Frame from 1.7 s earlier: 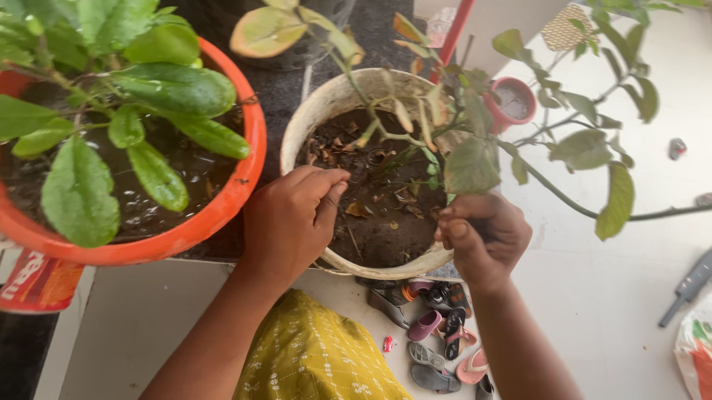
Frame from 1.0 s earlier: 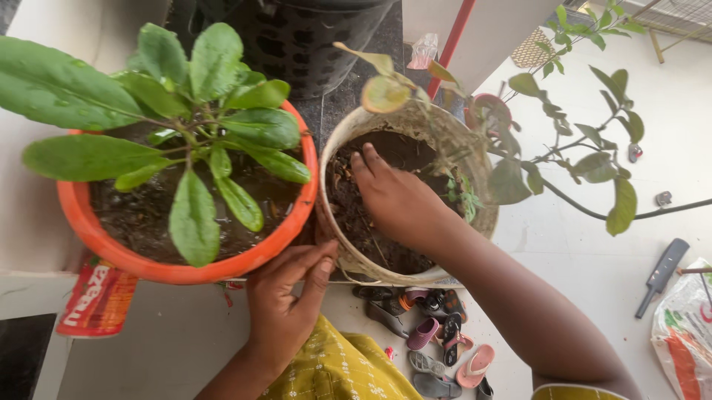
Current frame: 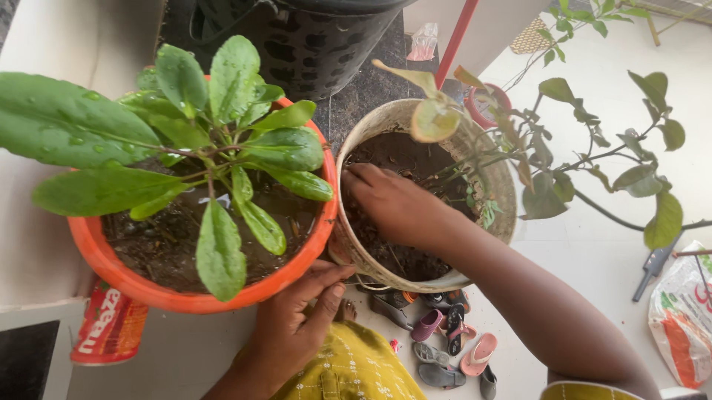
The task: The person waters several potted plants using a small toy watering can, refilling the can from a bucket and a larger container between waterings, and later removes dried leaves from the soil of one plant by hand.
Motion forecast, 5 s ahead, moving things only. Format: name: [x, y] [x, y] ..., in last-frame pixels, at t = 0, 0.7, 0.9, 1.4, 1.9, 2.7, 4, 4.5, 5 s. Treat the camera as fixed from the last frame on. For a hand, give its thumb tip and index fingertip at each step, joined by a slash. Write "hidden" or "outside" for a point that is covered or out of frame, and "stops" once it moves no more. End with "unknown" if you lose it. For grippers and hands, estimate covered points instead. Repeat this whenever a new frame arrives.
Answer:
bunch of dried brown leaves: hidden [377, 225] [419, 247] hidden hidden hidden [459, 257] [391, 272] [356, 286]
left hand: [341, 289]/[350, 270] [355, 276]/[358, 251] [359, 277]/[364, 258] [370, 274]/[376, 256] [390, 275]/[394, 253] [390, 276]/[388, 263] [402, 265]/[424, 242] [367, 259]/[385, 233] [331, 279]/[355, 257]
right hand: [377, 210]/[343, 173] [395, 247]/[357, 230] [452, 256]/[413, 256] [424, 251]/[384, 241] [448, 245]/[398, 236] [471, 223]/[422, 219] [482, 269]/[453, 249] [491, 256]/[480, 252] [469, 213]/[456, 204]

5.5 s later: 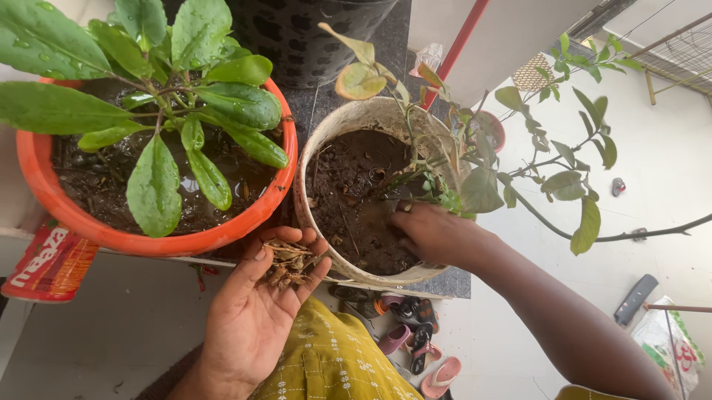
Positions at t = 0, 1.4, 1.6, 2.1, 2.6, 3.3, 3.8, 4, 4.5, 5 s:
bunch of dried brown leaves: [288, 262] [287, 271] [274, 273] [262, 275] [270, 272] [322, 257] [328, 239] [329, 247] [308, 263] [328, 258]
left hand: [261, 250]/[294, 237] [261, 253]/[289, 239] [247, 259]/[279, 244] [233, 256]/[269, 244] [240, 254]/[277, 242] [303, 236]/[332, 218] [297, 224]/[325, 211] [303, 230]/[328, 215] [279, 247]/[307, 231] [299, 245]/[326, 229]
right hand: [411, 236]/[397, 221] [362, 221]/[352, 201] [351, 215]/[346, 210] [342, 201]/[335, 192] [323, 206]/[315, 197] [346, 264]/[336, 240] [457, 249]/[450, 235] [481, 188]/[479, 178] [433, 155]/[429, 147] [400, 149]/[394, 141]

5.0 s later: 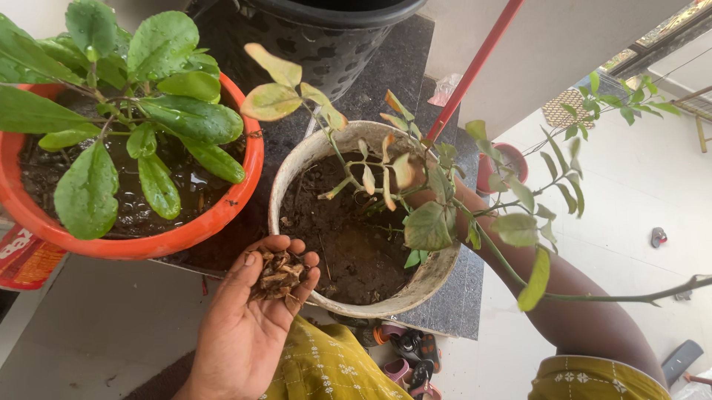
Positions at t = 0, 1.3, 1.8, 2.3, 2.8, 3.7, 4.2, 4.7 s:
bunch of dried brown leaves: [279, 274] [276, 285] [275, 280] [291, 274] [286, 264] [243, 272] [234, 266] [226, 265]
left hand: [250, 257]/[282, 244] [249, 263]/[284, 253] [240, 258]/[287, 247] [246, 251]/[300, 238] [257, 245]/[294, 234] [209, 247]/[250, 243] [202, 245]/[245, 238] [196, 244]/[240, 232]
right hand: [392, 174]/[387, 165] [424, 205]/[423, 197] [438, 200]/[440, 186] [458, 304]/[468, 302] [295, 283]/[276, 258] [319, 268]/[310, 258] [305, 227]/[301, 217] [309, 225]/[306, 215]

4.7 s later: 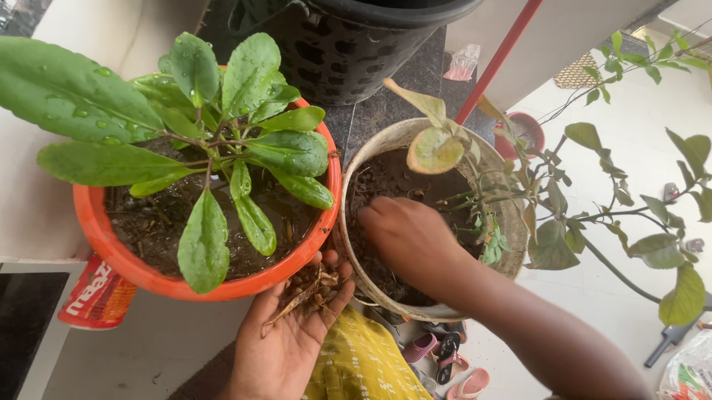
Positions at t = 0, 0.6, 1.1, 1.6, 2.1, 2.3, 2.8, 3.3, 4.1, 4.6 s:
bunch of dried brown leaves: [310, 289] [312, 318] [312, 308] [299, 309] [302, 304] [314, 306] [350, 287] [319, 315] [117, 284] hidden
left hand: [278, 272]/[317, 254] [304, 277]/[336, 266] [282, 279]/[313, 275] [271, 284]/[299, 283] [276, 280]/[305, 277] [287, 281]/[321, 271] [347, 274]/[361, 250] [333, 313]/[338, 281] [124, 297]/[99, 258] [191, 248]/[162, 210]
right hand: [375, 235]/[371, 225] [333, 338]/[329, 313] [385, 233]/[374, 204] [358, 197]/[368, 178] [370, 216]/[385, 211] [386, 265]/[393, 265] [365, 343]/[361, 325] [399, 296]/[403, 288] [372, 285]/[367, 269] [365, 286]/[361, 272]

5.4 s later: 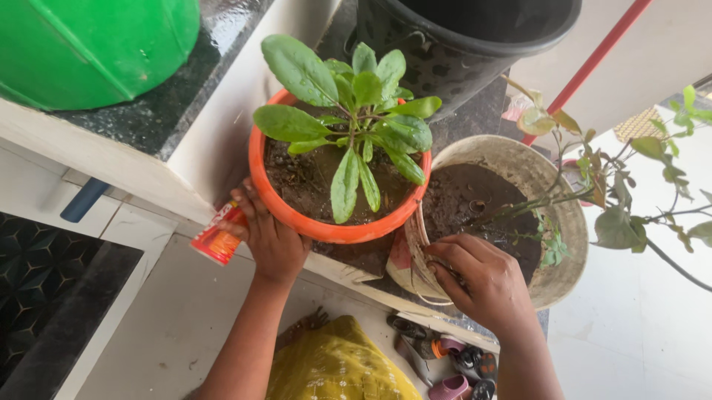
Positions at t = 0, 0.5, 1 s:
left hand: [308, 214]/[265, 188] [280, 211]/[255, 186] [317, 270]/[326, 264]
right hand: [436, 267]/[432, 253] [444, 264]/[443, 253] [475, 280]/[480, 277]

